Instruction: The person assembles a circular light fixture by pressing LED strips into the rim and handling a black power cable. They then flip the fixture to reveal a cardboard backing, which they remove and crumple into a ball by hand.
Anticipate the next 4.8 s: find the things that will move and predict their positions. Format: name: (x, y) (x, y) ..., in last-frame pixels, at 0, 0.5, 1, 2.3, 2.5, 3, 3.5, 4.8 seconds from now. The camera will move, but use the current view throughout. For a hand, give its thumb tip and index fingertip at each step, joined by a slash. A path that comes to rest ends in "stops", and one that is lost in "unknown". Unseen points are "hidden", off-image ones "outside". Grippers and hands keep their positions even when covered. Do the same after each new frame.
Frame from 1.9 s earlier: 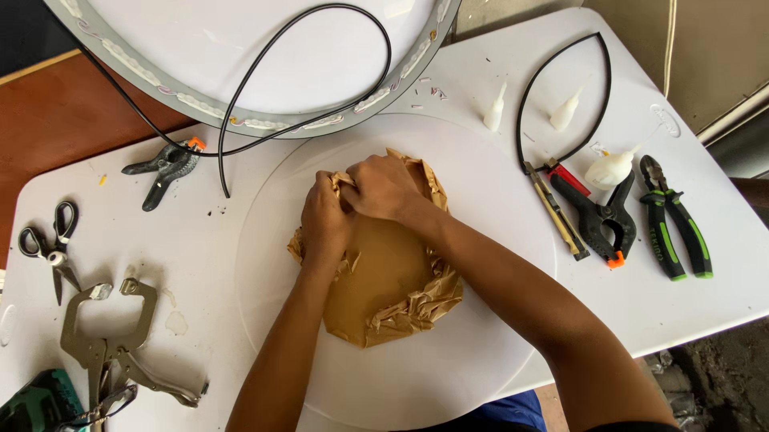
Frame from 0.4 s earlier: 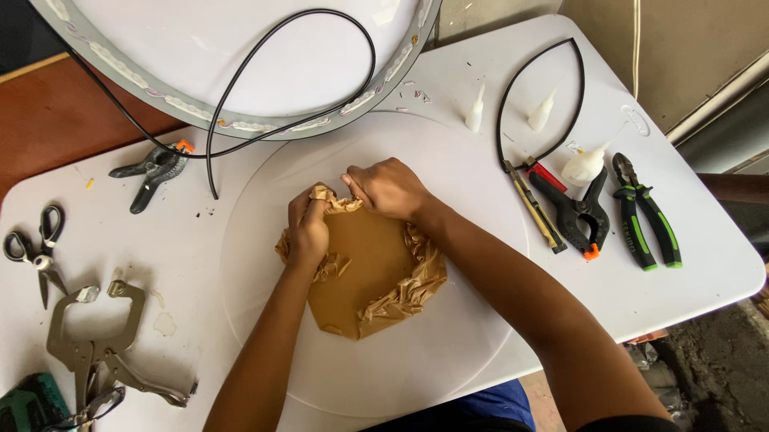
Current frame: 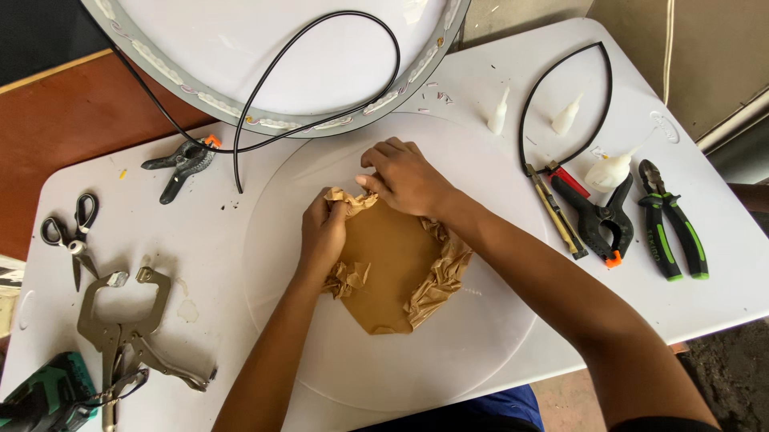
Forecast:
brown backing paper: (390, 262) (387, 260) (393, 275) (391, 272) (388, 267) (389, 269) (387, 252) (378, 228)
left hand: (346, 207)/(345, 204) (363, 191)/(372, 194) (332, 205)/(347, 217) (392, 229)/(384, 199) (387, 222)/(383, 203) (383, 217)/(383, 206) (382, 208)/(388, 206) (375, 211)/(373, 180)
right hand: (359, 178)/(364, 169) (393, 177)/(395, 168) (351, 194)/(367, 204) (385, 229)/(382, 215) (421, 314)/(380, 218) (451, 315)/(436, 280) (417, 272)/(430, 251) (381, 301)/(356, 241)

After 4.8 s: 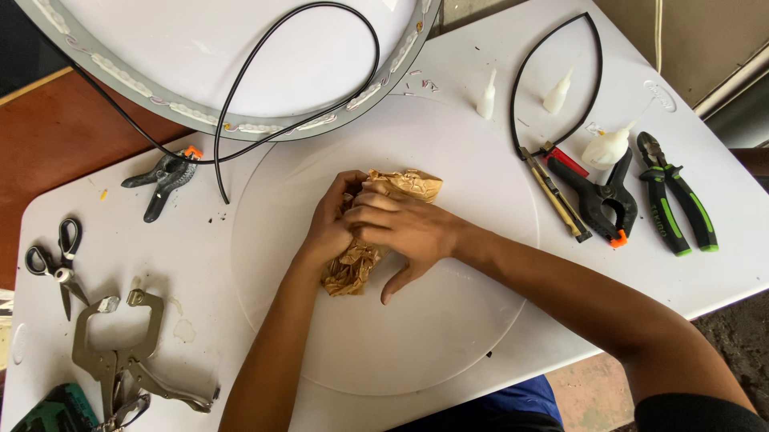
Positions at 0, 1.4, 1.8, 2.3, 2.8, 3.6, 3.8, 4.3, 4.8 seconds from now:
brown backing paper: (373, 228) (373, 220) (381, 220) (379, 201) (384, 178) (436, 144) (447, 138) (400, 142) (370, 150)
left hand: (369, 210)/(364, 179) (376, 229)/(365, 191) (362, 197)/(362, 185) (361, 202)/(368, 151) (376, 172)/(370, 146) (438, 213)/(421, 142) (437, 211)/(421, 141) (384, 176)/(371, 140) (336, 168)/(354, 135)
right hand: (382, 304)/(350, 244) (360, 211)/(361, 184) (369, 194)/(365, 181) (368, 223)/(360, 184) (389, 182)/(381, 176) (425, 137)/(410, 127) (439, 127)/(424, 118) (411, 145)/(429, 110) (364, 190)/(402, 110)

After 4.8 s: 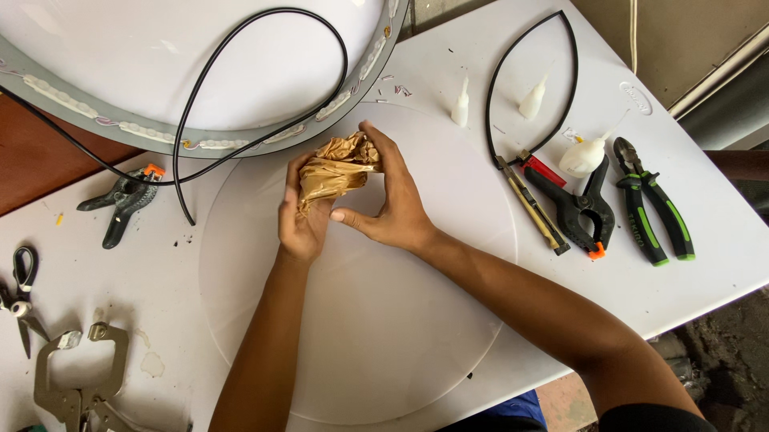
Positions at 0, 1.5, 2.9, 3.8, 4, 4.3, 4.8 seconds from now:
brown backing paper: (336, 169) (353, 207) (379, 188) outside outside (472, 54) (462, 73)
left hand: (300, 190)/(320, 152) (324, 174)/(352, 182) (391, 218)/(353, 157) (352, 190)/(367, 193) (359, 190)/(366, 193) (361, 189)/(365, 186) (355, 185)/(345, 174)
right hand: (332, 212)/(368, 126) (338, 219)/(326, 181) (373, 172)/(362, 173) outside outside (469, 58)/(482, 34) (433, 4)/outside

